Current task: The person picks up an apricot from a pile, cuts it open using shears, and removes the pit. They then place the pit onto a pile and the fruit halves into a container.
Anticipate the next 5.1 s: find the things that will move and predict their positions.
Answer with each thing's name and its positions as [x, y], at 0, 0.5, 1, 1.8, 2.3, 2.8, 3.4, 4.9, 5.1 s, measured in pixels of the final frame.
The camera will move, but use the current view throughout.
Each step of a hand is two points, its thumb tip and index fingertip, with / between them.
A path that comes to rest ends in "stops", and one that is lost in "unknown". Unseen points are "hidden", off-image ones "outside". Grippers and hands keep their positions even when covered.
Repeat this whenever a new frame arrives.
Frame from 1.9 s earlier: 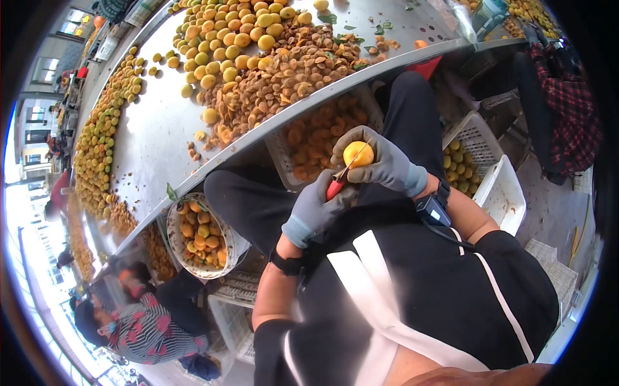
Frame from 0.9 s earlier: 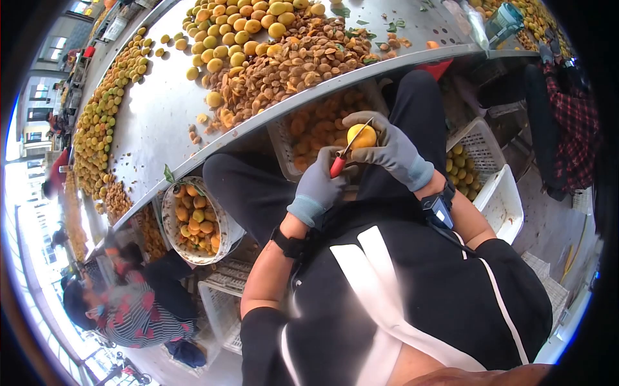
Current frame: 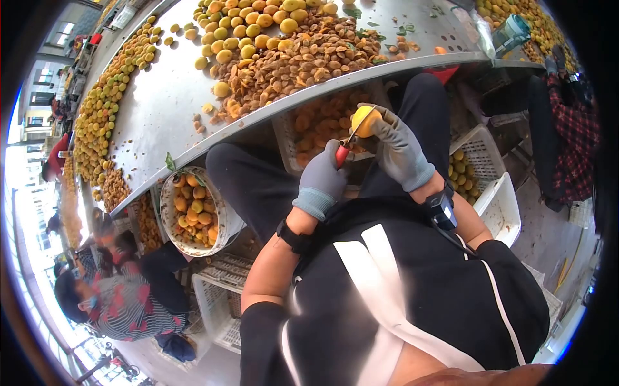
red-handled curved knife: [346, 146] [342, 145] [338, 143] [340, 149] [344, 146] [324, 135] [333, 143] [304, 140] [303, 139]
orange-yellow apricot: [366, 121] [359, 122] [356, 124] [354, 135] [359, 128] [362, 132] [366, 126] [345, 109] [333, 85]
left hand: [345, 163]/[337, 152] [340, 162]/[335, 151] [333, 159]/[327, 150] [330, 156]/[326, 151] [341, 158]/[337, 150] [337, 153]/[336, 150] [340, 164]/[341, 162] [324, 156]/[325, 155] [321, 154]/[322, 155]
right hand: [376, 123]/[362, 107] [371, 123]/[355, 111] [359, 124]/[350, 116] [358, 134]/[343, 125] [368, 137]/[348, 113] [366, 138]/[350, 118] [374, 122]/[361, 112] [348, 119]/[335, 99] [338, 102]/[321, 77]

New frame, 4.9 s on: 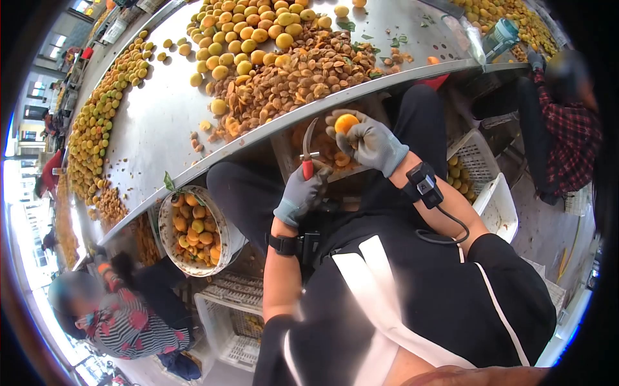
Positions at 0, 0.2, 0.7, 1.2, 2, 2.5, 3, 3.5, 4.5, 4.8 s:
red-handled curved knife: [308, 157] [306, 156] [306, 157] [318, 155] [307, 154] [334, 182] [334, 174] [339, 162] stops
orange-yellow apricot: [346, 124] [335, 102] hidden hidden hidden hidden hidden hidden hidden hidden
greenish-yellow apricot: [286, 18] [286, 18] [286, 18] [284, 15] [326, 83] [361, 152] [358, 151] [357, 142] [349, 141] [350, 144]
left hand: [327, 172]/[328, 172] [325, 170]/[326, 171] [324, 170]/[324, 171] [331, 168]/[330, 167] [321, 164]/[321, 152] [342, 191]/[331, 181] [332, 183]/[328, 172] [342, 182]/[336, 168] [337, 180]/[331, 169] [335, 180]/[328, 171]
right hand: [350, 135]/[336, 115] [341, 119]/[323, 94] [351, 137]/[339, 117] [295, 23]/[292, 16] [324, 94]/[314, 73] [359, 169]/[345, 138] [351, 166]/[345, 134] [360, 148]/[348, 129] [353, 147]/[346, 136] [354, 144]/[345, 137]

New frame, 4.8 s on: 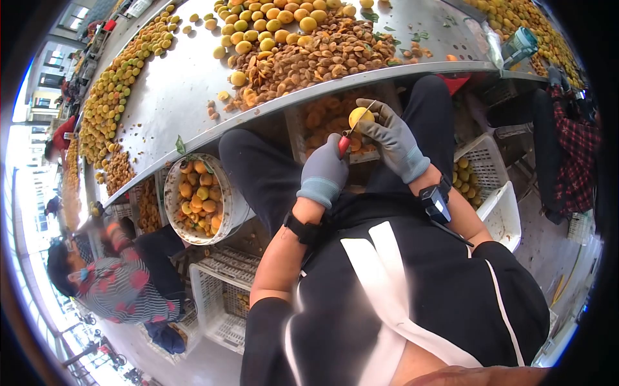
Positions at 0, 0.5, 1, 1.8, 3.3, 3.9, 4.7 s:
red-handled curved knife: [347, 136] [349, 136] [349, 137] [350, 136] [303, 67] stops
greenish-yellow apricot: [362, 120] [364, 124] [368, 121] [365, 121] [375, 103] [364, 127] [375, 126]
left hand: [344, 155]/[338, 146] [339, 143]/[334, 141] [344, 141]/[339, 138] [341, 141]/[339, 136] [313, 73]/[285, 42] [371, 144]/[353, 109] [396, 143]/[361, 122]
right hand: [366, 118]/[357, 112] [373, 120]/[360, 116] [375, 120]/[364, 113] [361, 126]/[355, 126] [385, 87]/[364, 99] [359, 104]/[345, 108] [373, 88]/[367, 99]

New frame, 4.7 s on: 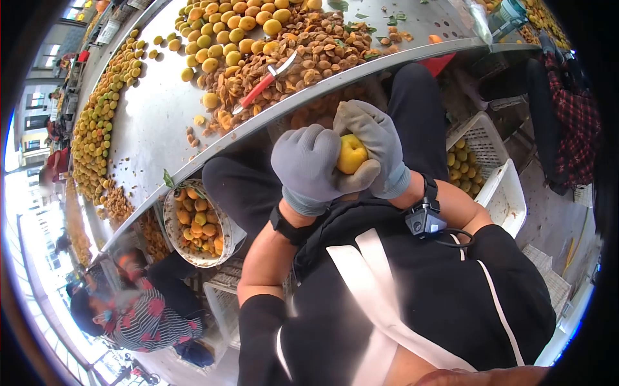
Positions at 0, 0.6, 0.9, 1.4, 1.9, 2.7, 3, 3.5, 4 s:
red-handled curved knife: [267, 80] [267, 80] [267, 80] [267, 80] [267, 80] [267, 80] [267, 80] [267, 80] [247, 61]
greenish-yellow apricot: [351, 154] [361, 153] [366, 141] [353, 141] [365, 160] [370, 137] [374, 117] [350, 119] [346, 118]
left hand: [378, 167]/[336, 149] [386, 163]/[343, 140] [382, 139]/[357, 141] [379, 155]/[340, 126] [382, 178]/[352, 134] [360, 122]/[362, 143] [297, 111]/[322, 141] [252, 99]/[227, 82] [253, 84]/[244, 78]
right hand: [343, 112]/[337, 126] [350, 120]/[340, 119] [375, 99]/[365, 114] [346, 104]/[338, 110] [347, 112]/[322, 106] [366, 92]/[360, 108] [372, 81]/[360, 102] [353, 110]/[339, 109] [338, 114]/[326, 112]

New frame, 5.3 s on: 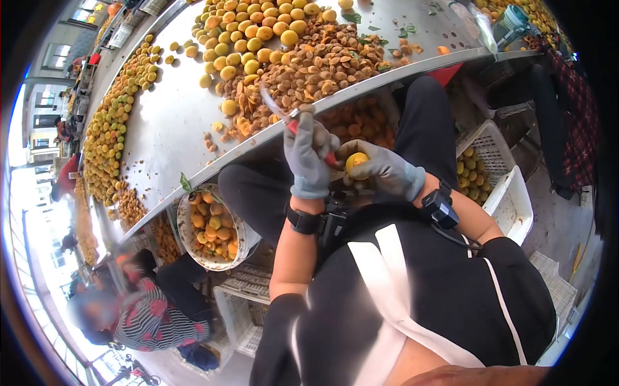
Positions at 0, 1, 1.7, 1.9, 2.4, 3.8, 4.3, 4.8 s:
red-handled curved knife: [292, 124] [295, 152] [296, 161] [298, 164] [292, 169] [342, 173] [326, 156] [327, 160]
greenish-yellow apricot: [357, 165] [358, 186] [362, 188] [363, 184] [365, 187] hidden [367, 186] [366, 187]
left hand: [307, 117]/[317, 109] [317, 147]/[332, 126] [307, 154]/[332, 142] [306, 154]/[329, 134] [301, 153]/[326, 145] [373, 168]/[377, 164] [356, 150]/[365, 151] [363, 153]/[369, 154]
right hand: [350, 169]/[340, 154] [351, 191]/[343, 184] [349, 198]/[343, 187] [350, 195]/[344, 184] [348, 201]/[347, 185] [343, 216]/[335, 201] [352, 209]/[346, 193] [351, 208]/[348, 193]

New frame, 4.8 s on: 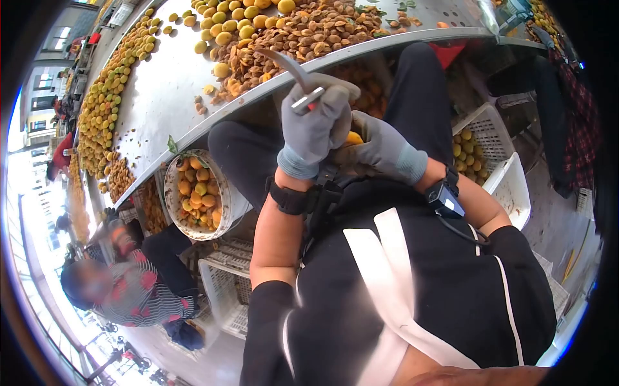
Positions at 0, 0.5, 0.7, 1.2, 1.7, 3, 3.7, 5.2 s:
red-handled curved knife: [309, 98] [337, 108] [292, 95] [254, 110] [253, 122] [278, 106] [294, 108] [307, 117]
greenish-yellow apricot: [353, 139] [347, 138] [345, 138] [344, 151] [344, 151] [347, 148] [354, 150] hidden
left hand: [346, 87]/[354, 94] [368, 97]/[372, 103] [319, 78]/[336, 82] [282, 95]/[298, 89] [268, 109]/[296, 97] [304, 89]/[323, 89] [328, 100]/[339, 100] [342, 106]/[349, 109]
right hand: [336, 161]/[334, 146] [329, 166]/[324, 151] [324, 155]/[323, 137] [328, 165]/[330, 142] [327, 167]/[324, 150] [324, 165]/[321, 140] [339, 172]/[332, 157] [332, 176]/[326, 168]

